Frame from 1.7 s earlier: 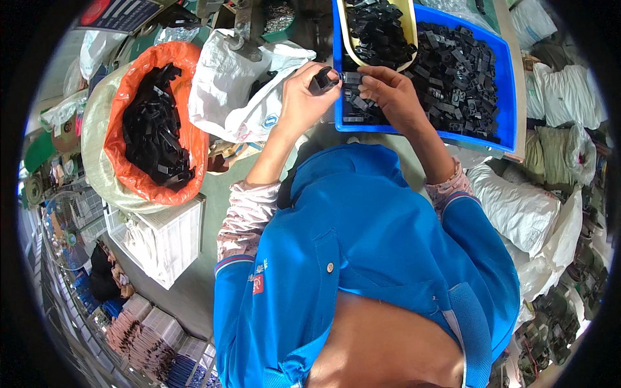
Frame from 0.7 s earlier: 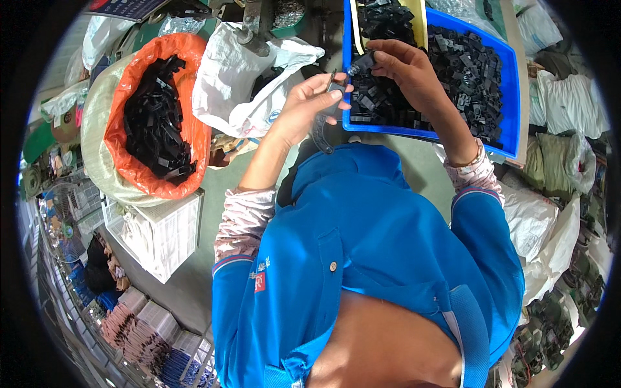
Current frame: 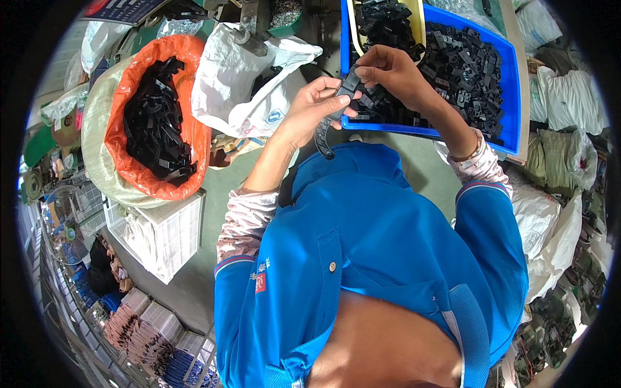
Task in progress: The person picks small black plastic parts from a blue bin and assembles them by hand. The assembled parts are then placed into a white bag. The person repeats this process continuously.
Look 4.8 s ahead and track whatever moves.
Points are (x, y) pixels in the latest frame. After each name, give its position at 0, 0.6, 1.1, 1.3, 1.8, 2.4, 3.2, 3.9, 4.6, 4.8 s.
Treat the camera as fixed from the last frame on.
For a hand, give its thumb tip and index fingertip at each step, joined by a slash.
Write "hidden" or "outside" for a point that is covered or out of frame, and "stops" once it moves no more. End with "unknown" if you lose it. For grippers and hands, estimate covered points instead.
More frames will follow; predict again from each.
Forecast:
curved black plastic lever: (328, 118) (329, 93) (292, 70) (278, 63) (247, 61) (236, 55) (232, 33) (231, 36) hidden hidden
black plastic hinge bracket: hidden hidden (363, 27) (330, 36) (270, 39) (258, 39) (253, 21) (255, 25) hidden hidden
left hand: (344, 97)/(347, 88) (346, 96)/(331, 87) (301, 78)/(287, 83) (286, 73)/(272, 78) (253, 71)/(242, 74) (236, 66)/(227, 63) (230, 41)/(228, 28) (228, 48)/(228, 39) (170, 121)/(159, 119) (171, 151)/(159, 148)
right hand: (357, 72)/(356, 68) (349, 78)/(349, 79) (371, 22)/(367, 18) (348, 26)/(337, 26) (279, 39)/(277, 31) (256, 41)/(255, 34) (257, 26)/(258, 23) (297, 22)/(290, 13) (324, 10)/(325, 4) (325, 18)/(326, 12)

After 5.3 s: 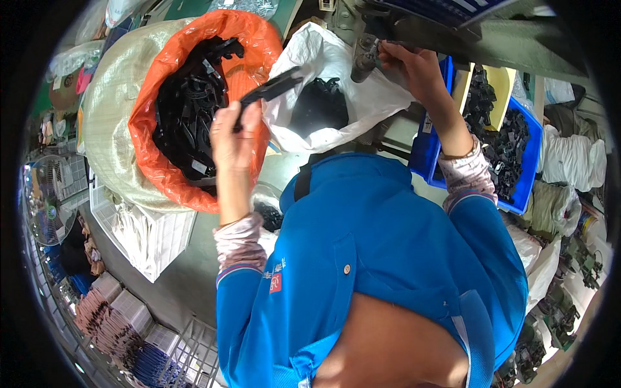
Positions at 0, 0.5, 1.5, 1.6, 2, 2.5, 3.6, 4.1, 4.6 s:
curved black plastic lever: (262, 93) (315, 92) (433, 154) (438, 156) (443, 152) (464, 157) (458, 166) (459, 162) (436, 153)
small black plastic block: hidden hidden hidden hidden hidden hidden hidden (469, 168) (457, 158)
small metal spring: hidden hidden hidden hidden (486, 162) (483, 166) (469, 175) (474, 167) (471, 155)
left hand: (232, 106)/(233, 107) (312, 119)/(309, 103) (450, 156)/(448, 148) (459, 160)/(453, 147) (459, 154)/(460, 145) (477, 167)/(475, 162) (470, 172)/(465, 175) (472, 162)/(468, 166) (454, 167)/(457, 141)
right hand: (387, 45)/(382, 42) (374, 45)/(367, 42) (466, 156)/(476, 150) (468, 164)/(477, 157) (485, 167)/(488, 160) (486, 172)/(484, 163) (471, 181)/(471, 173) (479, 171)/(480, 159) (475, 159)/(473, 153)

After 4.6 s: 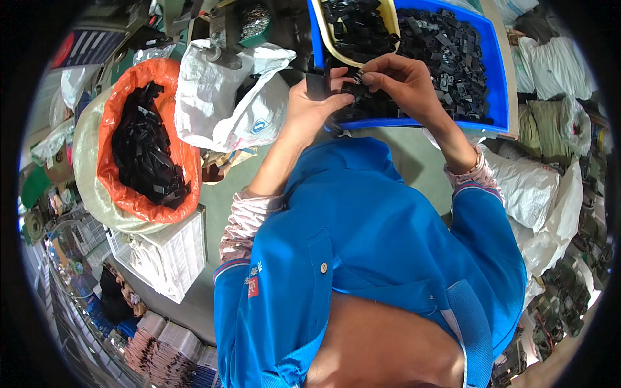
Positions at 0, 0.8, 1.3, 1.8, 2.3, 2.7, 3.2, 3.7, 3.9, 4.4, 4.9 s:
curved black plastic lever: (319, 94) (265, 92) (257, 84) (266, 101) (293, 115) (299, 119) (305, 118) (308, 116) (315, 115) (351, 106) (350, 103)
small black plastic block: (351, 88) (301, 84) (301, 73) (322, 56) (320, 58) (322, 68) (321, 73) (326, 80) (336, 83) (371, 97) hidden
small metal spring: (359, 77) (292, 76) (285, 76) (307, 57) (309, 74) (317, 81) (317, 84) hidden hidden hidden hidden
left hand: (350, 99)/(345, 71) (294, 84)/(288, 77) (282, 77)/(284, 77) (256, 80)/(270, 76) (298, 101)/(306, 83) (305, 103)/(313, 87) (310, 99)/(318, 87) (316, 96)/(323, 86) (327, 95)/(335, 87) (365, 110)/(353, 106) (350, 111)/(336, 117)
right hand: (367, 78)/(363, 73) (316, 80)/(306, 81) (315, 74)/(309, 65) (339, 53)/(327, 49) (331, 45)/(316, 44) (329, 56)/(317, 54) (328, 60)/(317, 58) (331, 69)/(329, 64) (343, 77)/(340, 73) (373, 103)/(374, 99) (432, 76)/(431, 70)

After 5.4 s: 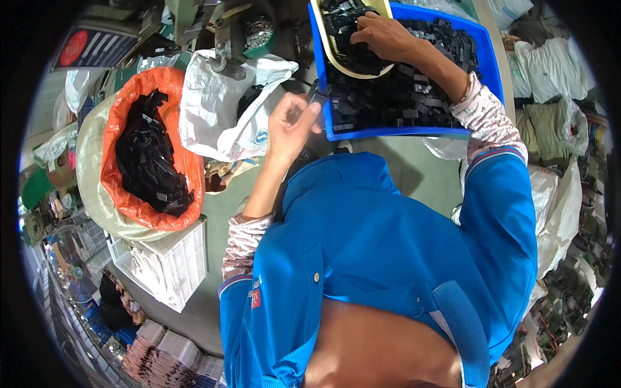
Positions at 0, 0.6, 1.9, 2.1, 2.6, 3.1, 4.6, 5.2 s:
curved black plastic lever: (312, 100) (250, 94) (210, 70) (206, 63) (209, 65) (211, 56) hidden hidden
black plastic hinge bracket: hidden (278, 65) (228, 56) (223, 50) (229, 50) (223, 40) hidden hidden
curved black plastic lever: hidden hidden hidden hidden hidden hidden (202, 132) (338, 114)
left hand: (317, 107)/(308, 115) (260, 104)/(249, 112) (204, 84)/(198, 81) (205, 72)/(196, 67) (209, 78)/(204, 72) (215, 75)/(206, 69) (212, 122)/(203, 124) (361, 109)/(357, 92)
right hand: (368, 41)/(355, 35) (284, 70)/(272, 57) (231, 63)/(226, 54) (228, 58)/(224, 49) (264, 39)/(264, 30) (294, 31)/(284, 22) (286, 102)/(281, 99) (368, 121)/(367, 117)

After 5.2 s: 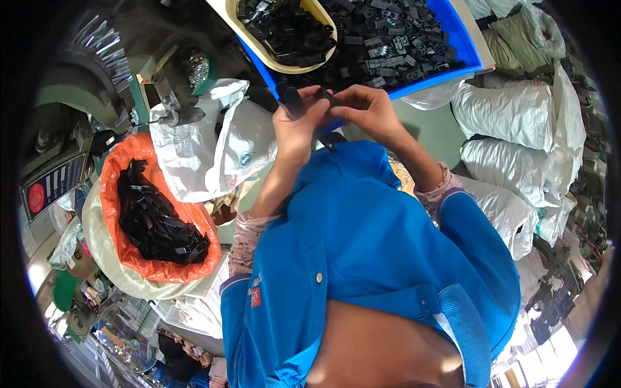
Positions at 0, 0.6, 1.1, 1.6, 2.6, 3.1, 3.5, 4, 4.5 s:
curved black plastic lever: (303, 114) (333, 85) (329, 82) (310, 94) (225, 143) (215, 145) (232, 152) (257, 159) (263, 160)
small black plastic block: (328, 98) (346, 76) (349, 89) (330, 91) (246, 124) (240, 115) (249, 97) (246, 103) (255, 122)
small metal spring: hidden hidden (355, 65) (333, 68) (235, 120) (229, 126) (245, 111) (248, 118) hidden
left hand: (322, 101)/(313, 84) (356, 82)/(350, 69) (346, 67)/(348, 68) (325, 76)/(326, 71) (244, 128)/(233, 120) (233, 131)/(233, 130) (220, 140)/(224, 128) (250, 143)/(251, 122) (255, 142)/(258, 124)
right hand: (335, 108)/(334, 104) (384, 56)/(382, 58) (388, 60)/(386, 54) (340, 66)/(332, 60) (245, 110)/(233, 99) (250, 113)/(241, 105) (255, 82)/(243, 84) (248, 91)/(243, 89) (252, 110)/(252, 106)

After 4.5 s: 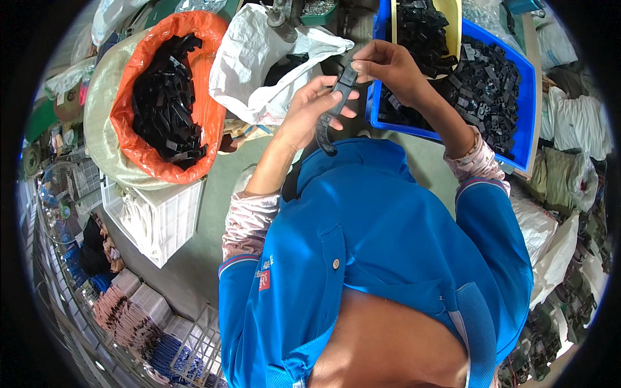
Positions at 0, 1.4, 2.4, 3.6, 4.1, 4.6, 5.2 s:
curved black plastic lever: (329, 113) (316, 57) (272, 37) (259, 18) (269, 11) hidden hidden
black plastic hinge bracket: hidden hidden (304, 24) (294, 11) (289, 1) hidden hidden
left hand: (337, 92)/(345, 82) (317, 63)/(308, 70) (273, 52)/(273, 31) (259, 26)/(255, 18) (264, 26)/(257, 17) (177, 84)/(166, 86) (169, 97)/(174, 97)
right hand: (355, 67)/(354, 65) (418, 6)/(416, 2) (302, 32)/(299, 18) (310, 7)/(307, 4) (342, 16)/(338, 4) (352, 6)/(353, 1) (290, 3)/(287, 2)

